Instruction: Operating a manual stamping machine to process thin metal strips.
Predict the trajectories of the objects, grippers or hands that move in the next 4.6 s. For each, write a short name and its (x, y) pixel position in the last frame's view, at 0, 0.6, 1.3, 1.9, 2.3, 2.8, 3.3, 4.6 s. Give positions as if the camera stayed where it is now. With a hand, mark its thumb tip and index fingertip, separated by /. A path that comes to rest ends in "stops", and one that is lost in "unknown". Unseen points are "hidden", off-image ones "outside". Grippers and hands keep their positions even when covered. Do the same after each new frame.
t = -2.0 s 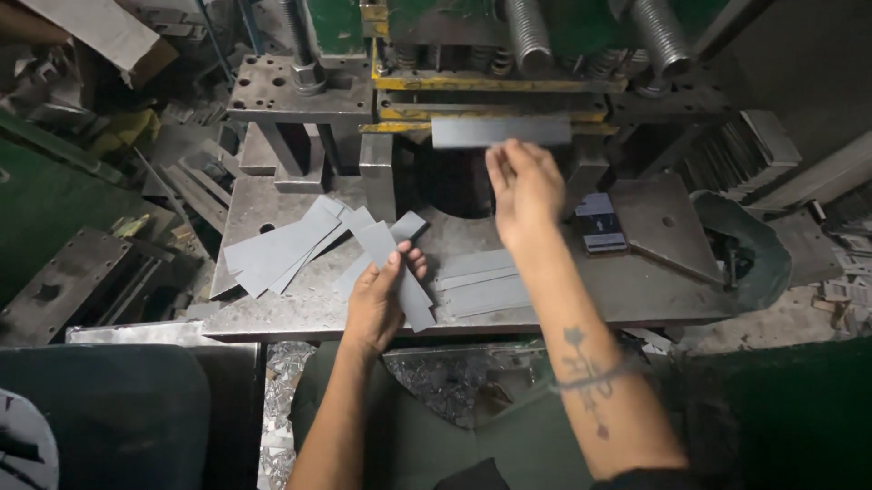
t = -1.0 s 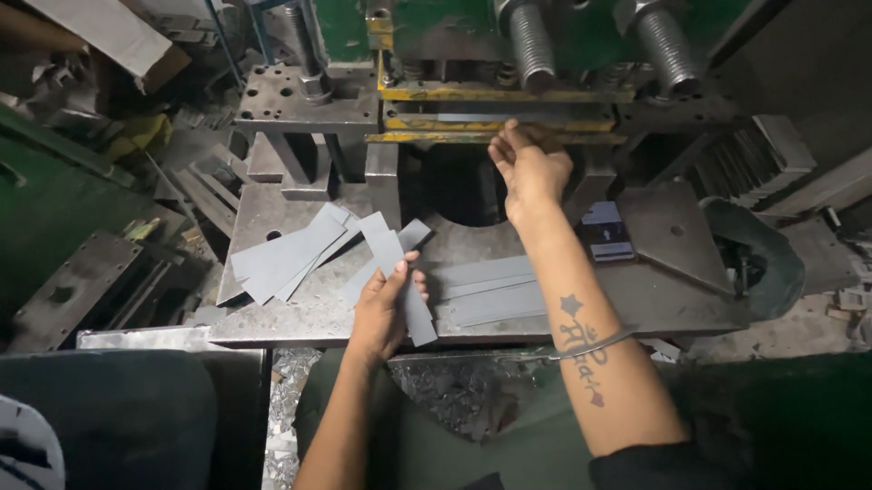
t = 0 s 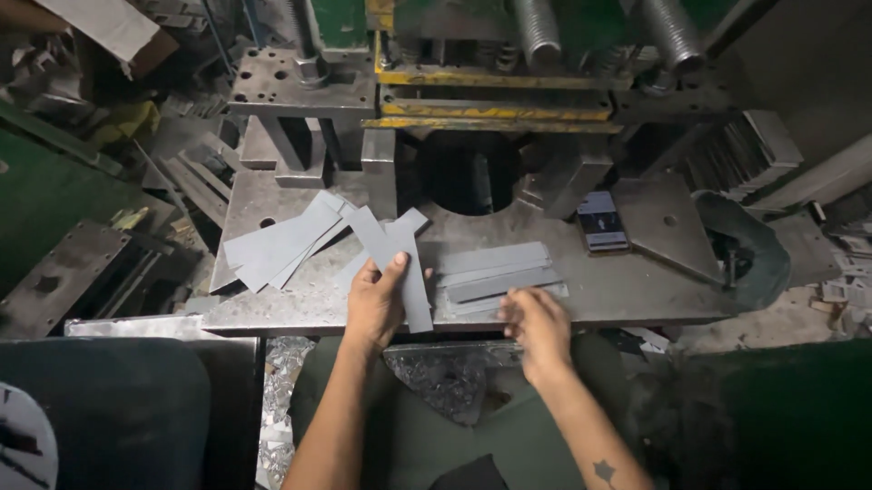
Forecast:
thin grey metal strip: (409, 278) (447, 243) (490, 103) (492, 101) (497, 176) (502, 267) (515, 282) hidden
thin grey metal strip: (383, 250) (389, 259) (390, 258) (392, 259) (394, 260) (393, 262) (402, 269) (489, 102)
left hand: (401, 253)/(402, 254) (391, 244)/(410, 246) (382, 243)/(405, 239) (383, 242)/(407, 240) (383, 243)/(407, 241) (374, 241)/(404, 240) (383, 243)/(420, 253) (359, 238)/(407, 232)
right hand: (513, 291)/(515, 293) (453, 251)/(456, 248) (502, 110)/(502, 116) (507, 106)/(510, 115) (516, 108)/(512, 112) (511, 273)/(515, 277) (417, 267)/(422, 264) (509, 112)/(507, 113)

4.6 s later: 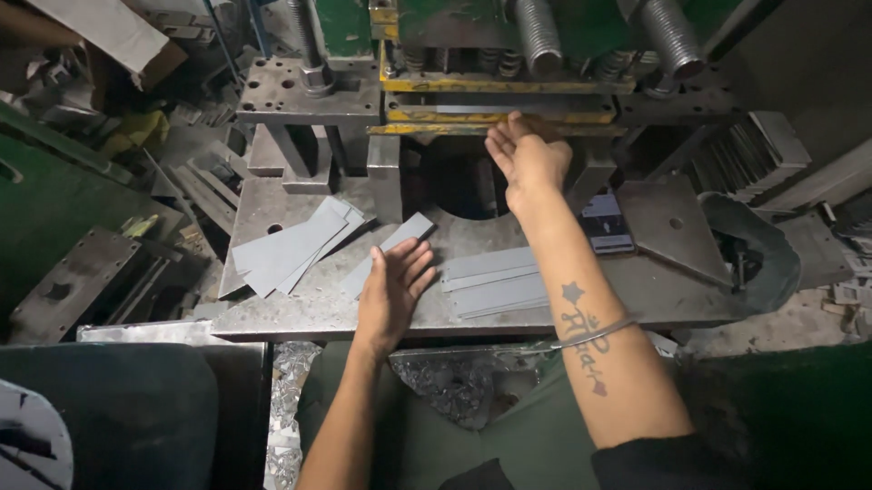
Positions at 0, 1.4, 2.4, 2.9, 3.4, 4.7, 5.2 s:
thin grey metal strip: (496, 109) hidden (524, 291) stops
stack of grey metal strips: (387, 253) (387, 253) (387, 253) (393, 247) (392, 247) (393, 309) (393, 324)
left hand: (367, 244)/(414, 237) (378, 245)/(414, 239) (406, 255)/(414, 245) (380, 266)/(371, 254) (377, 267)/(371, 253) (381, 364)/(369, 325) (392, 385)/(394, 351)
right hand: (515, 119)/(513, 120) (523, 114)/(526, 122) (517, 329)/(511, 338) (467, 393)/(468, 395) (464, 403)/(464, 397) (467, 408)/(465, 403) (466, 398)/(464, 397)

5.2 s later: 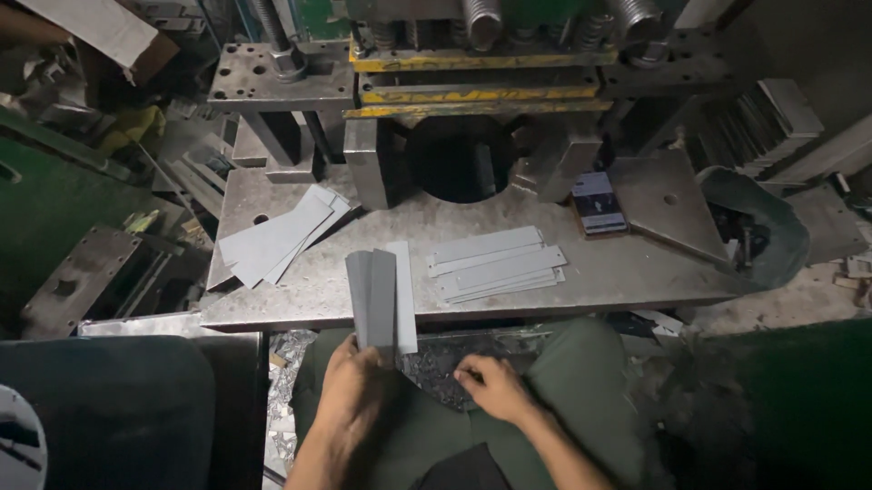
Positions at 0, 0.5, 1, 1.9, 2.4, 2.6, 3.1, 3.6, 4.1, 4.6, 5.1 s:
stack of grey metal strips: (379, 305) (382, 303) (390, 307) (378, 304) (376, 302) (382, 309) (389, 325) (424, 391) (407, 349) (372, 307) (422, 343)
left hand: (380, 366)/(384, 332) (378, 360)/(379, 347) (381, 333)/(393, 336) (384, 338)/(389, 332) (380, 329)/(397, 332) (393, 346)/(403, 339) (413, 388)/(400, 367) (447, 455)/(423, 414) (435, 401)/(425, 367) (385, 343)/(391, 347) (432, 402)/(424, 378)
right hand: (461, 379)/(460, 378) (461, 383)/(460, 382) (464, 368)/(455, 371) (412, 333)/(419, 331) (399, 350)/(398, 339) (424, 343)/(420, 339) (390, 351)/(390, 354) (407, 376)/(410, 384) (393, 347)/(393, 343) (418, 348)/(404, 356) (409, 320)/(400, 320)

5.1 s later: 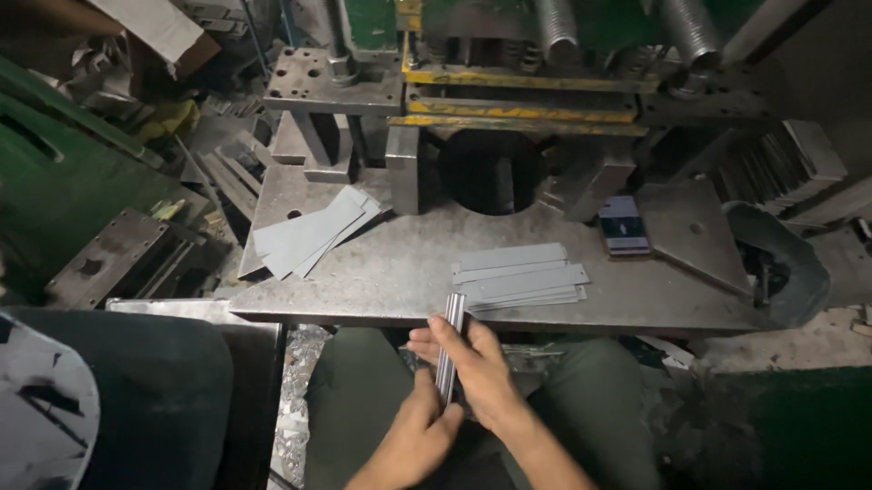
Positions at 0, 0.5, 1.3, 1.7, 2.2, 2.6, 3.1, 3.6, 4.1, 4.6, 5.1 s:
stack of grey metal strips: (450, 348) (423, 304) (413, 231) (415, 229) (409, 224) (416, 225) (418, 226) (419, 220) (397, 222) (416, 235) (418, 236)
left hand: (452, 409)/(444, 385) (449, 346)/(447, 351) (435, 248)/(429, 241) (439, 248)/(427, 238) (444, 248)/(431, 232) (443, 254)/(430, 235) (446, 258)/(431, 229) (436, 244)/(432, 242) (414, 233)/(428, 233) (442, 256)/(424, 247) (452, 253)/(436, 251)
right hand: (439, 324)/(429, 324) (415, 310)/(413, 293) (478, 315)/(462, 303) (415, 242)/(436, 185) (396, 232)/(387, 198) (399, 232)/(390, 204) (406, 236)/(402, 207) (411, 212)/(430, 157) (434, 220)/(444, 205) (433, 229)/(441, 223) (556, 134)/(554, 143)

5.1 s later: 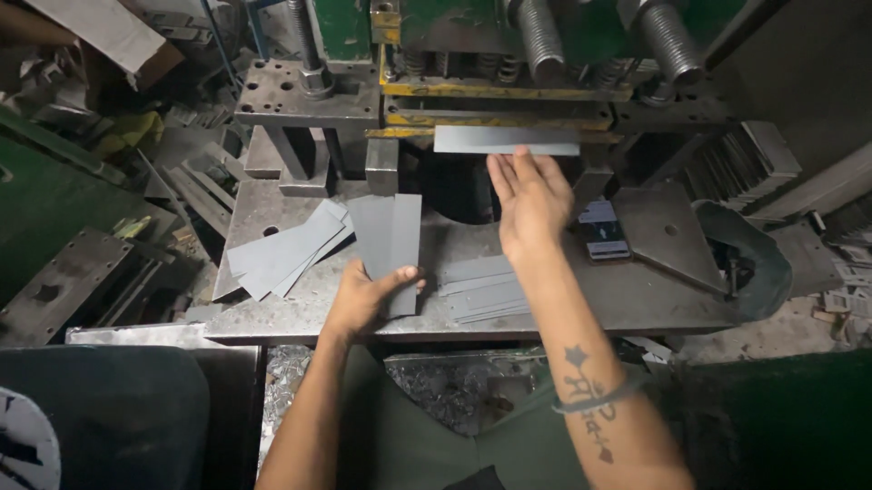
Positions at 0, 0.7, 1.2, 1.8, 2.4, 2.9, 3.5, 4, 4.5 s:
thin grey metal strip: (505, 140) (495, 116) (498, 113) (494, 193) (489, 274) hidden hidden hidden hidden
thin grey metal strip: hidden hidden hidden hidden hidden (443, 239) (506, 150) (491, 113) (495, 115)
right hand: (523, 146)/(521, 155) (507, 123)/(513, 132) (514, 118)/(523, 127) (522, 119)/(531, 119) (477, 271)/(477, 279) (459, 234)/(454, 234) (522, 159)/(523, 163) (505, 119)/(505, 125) (512, 116)/(514, 129)

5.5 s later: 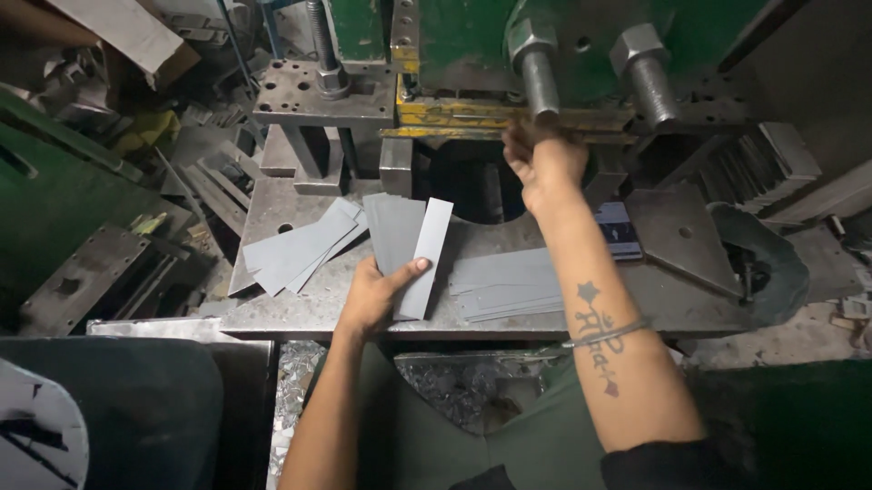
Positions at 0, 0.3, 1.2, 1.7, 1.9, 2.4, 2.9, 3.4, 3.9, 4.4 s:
stack of grey metal strips: (406, 255) (399, 252) (387, 251) (391, 252) (390, 251) (392, 251) (389, 250) (392, 252) stops
thin grey metal strip: (522, 168) (526, 189) hidden hidden hidden hidden hidden hidden hidden hidden
thin grey metal strip: hidden hidden (507, 170) (501, 112) (507, 111) (509, 114) (507, 110) (509, 187) (511, 264) (534, 273)
left hand: (432, 260)/(413, 267) (426, 257)/(407, 263) (419, 248)/(411, 260) (421, 252)/(415, 260) (420, 252)/(413, 260) (423, 251)/(415, 260) (422, 252)/(415, 261) (422, 252)/(414, 261) (419, 246)/(415, 259) (403, 260)/(412, 255)
right hand: (538, 116)/(546, 123) (534, 198)/(547, 199) (513, 177)/(522, 182) (516, 118)/(526, 122) (526, 114)/(533, 120) (531, 117)/(527, 154) (528, 117)/(521, 163) (529, 123)/(522, 130) (522, 262)/(522, 265) (469, 257)/(467, 266)

